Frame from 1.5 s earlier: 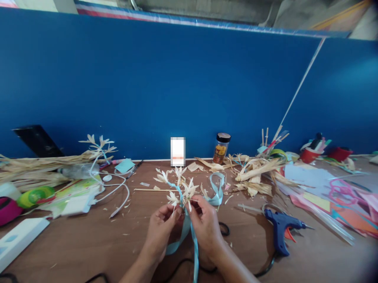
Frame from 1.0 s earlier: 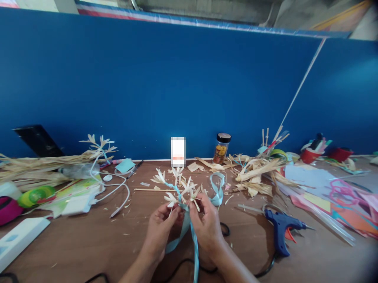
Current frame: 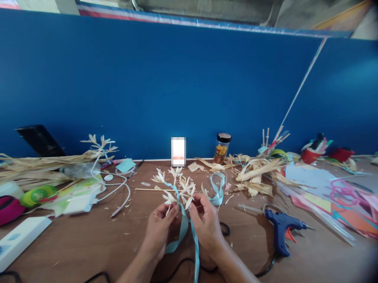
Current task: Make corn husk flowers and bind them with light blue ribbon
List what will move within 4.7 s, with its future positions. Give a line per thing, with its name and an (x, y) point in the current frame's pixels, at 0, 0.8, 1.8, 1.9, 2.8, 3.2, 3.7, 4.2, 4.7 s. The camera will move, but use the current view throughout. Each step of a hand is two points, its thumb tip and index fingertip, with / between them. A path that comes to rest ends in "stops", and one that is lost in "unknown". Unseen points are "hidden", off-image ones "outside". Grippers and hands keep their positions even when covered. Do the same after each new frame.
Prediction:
right hand: (191, 204)/(189, 200) (188, 207)/(185, 205) stops

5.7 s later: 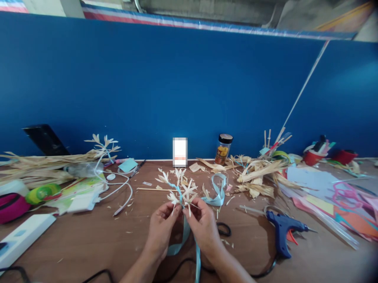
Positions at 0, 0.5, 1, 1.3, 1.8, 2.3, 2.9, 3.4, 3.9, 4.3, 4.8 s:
left hand: (182, 207)/(180, 207) (183, 208)/(184, 207) (182, 207)/(183, 203) (181, 208)/(183, 204) (180, 207)/(181, 205) (180, 208)/(181, 206) (182, 209)/(182, 207) (183, 211)/(184, 205) (183, 210)/(185, 214) (184, 210)/(185, 214) (186, 210)/(189, 203)

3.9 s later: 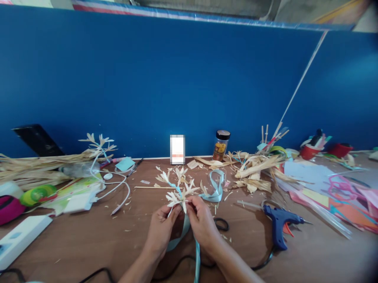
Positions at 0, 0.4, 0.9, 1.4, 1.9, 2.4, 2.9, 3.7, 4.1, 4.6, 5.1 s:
corn husk flower branch with light blue ribbon: (178, 191) (178, 191) (179, 191) (179, 192) (179, 193) (178, 208) (184, 200) (178, 194) (180, 191) (180, 187) (176, 191)
single corn husk flower: (185, 196) (184, 197) (184, 196) (184, 198) (182, 202) (183, 215) (184, 209) (185, 200) (185, 197) (185, 192) (171, 193)
left hand: (181, 207)/(183, 211) (181, 208)/(183, 211) (184, 207)/(187, 200) (181, 207)/(183, 199) (185, 212)/(186, 204) (180, 226)/(177, 218) (187, 217)/(182, 209) (178, 210)/(181, 200) (180, 207)/(184, 199) (181, 201)/(184, 193) (178, 204)/(179, 198)
right hand: (188, 205)/(183, 206) (188, 206)/(183, 208) (187, 206)/(183, 208) (185, 206)/(182, 210) (184, 208)/(184, 211) (178, 228)/(179, 226) (184, 216)/(185, 217) (179, 207)/(177, 213) (180, 203)/(178, 206) (185, 200)/(182, 202) (177, 210)/(175, 209)

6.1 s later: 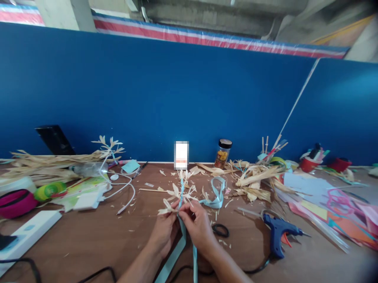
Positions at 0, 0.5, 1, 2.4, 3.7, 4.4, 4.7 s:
corn husk flower branch with light blue ribbon: (181, 194) (178, 194) (181, 193) (184, 197) (192, 200) (191, 200) (190, 197)
single corn husk flower: (169, 209) (169, 211) (159, 233) (212, 220) (218, 219) stops
left hand: (183, 210)/(182, 197) (181, 207)/(182, 196) (181, 210)/(181, 203) (186, 208)/(187, 200) (190, 215)/(191, 211) (191, 215)/(190, 217) (192, 214)/(191, 217)
right hand: (183, 212)/(179, 213) (185, 212)/(181, 213) (176, 228)/(171, 229) (216, 228)/(211, 226) (192, 216)/(193, 220) (191, 216)/(194, 217) (191, 217)/(194, 216)

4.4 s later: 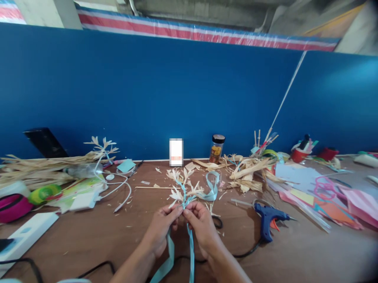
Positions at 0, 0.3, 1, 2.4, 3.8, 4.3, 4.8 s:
corn husk flower branch with light blue ribbon: (184, 194) (183, 191) (181, 194) (179, 193) stops
blue hot glue gun: (269, 215) (269, 215) (269, 215) (270, 213) (210, 215) (207, 214) (207, 213)
left hand: (184, 209)/(184, 211) (185, 207)/(185, 210) (183, 209)/(183, 208) (183, 210)/(182, 209) (178, 207)/(177, 207) stops
right hand: (184, 209)/(187, 210) (184, 210)/(187, 209) (184, 211)/(185, 209) (267, 225)/(273, 230) (218, 225)/(211, 231) (215, 225)/(207, 227) (215, 224)/(205, 229)

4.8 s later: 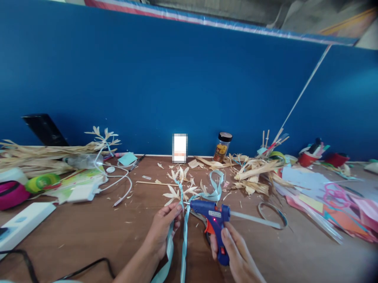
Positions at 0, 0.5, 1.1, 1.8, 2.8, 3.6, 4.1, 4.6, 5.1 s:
blue hot glue gun: (214, 215) (214, 217) (217, 216) (218, 216) (214, 218) (214, 217) (214, 218) (216, 219) (273, 221)
right hand: (223, 228)/(211, 232) (223, 230)/(211, 234) (226, 230)/(214, 235) (227, 231)/(217, 239) (223, 228)/(212, 235) (222, 229)/(212, 236) (222, 231)/(214, 240) (224, 232)/(213, 231) (276, 234)/(283, 220)

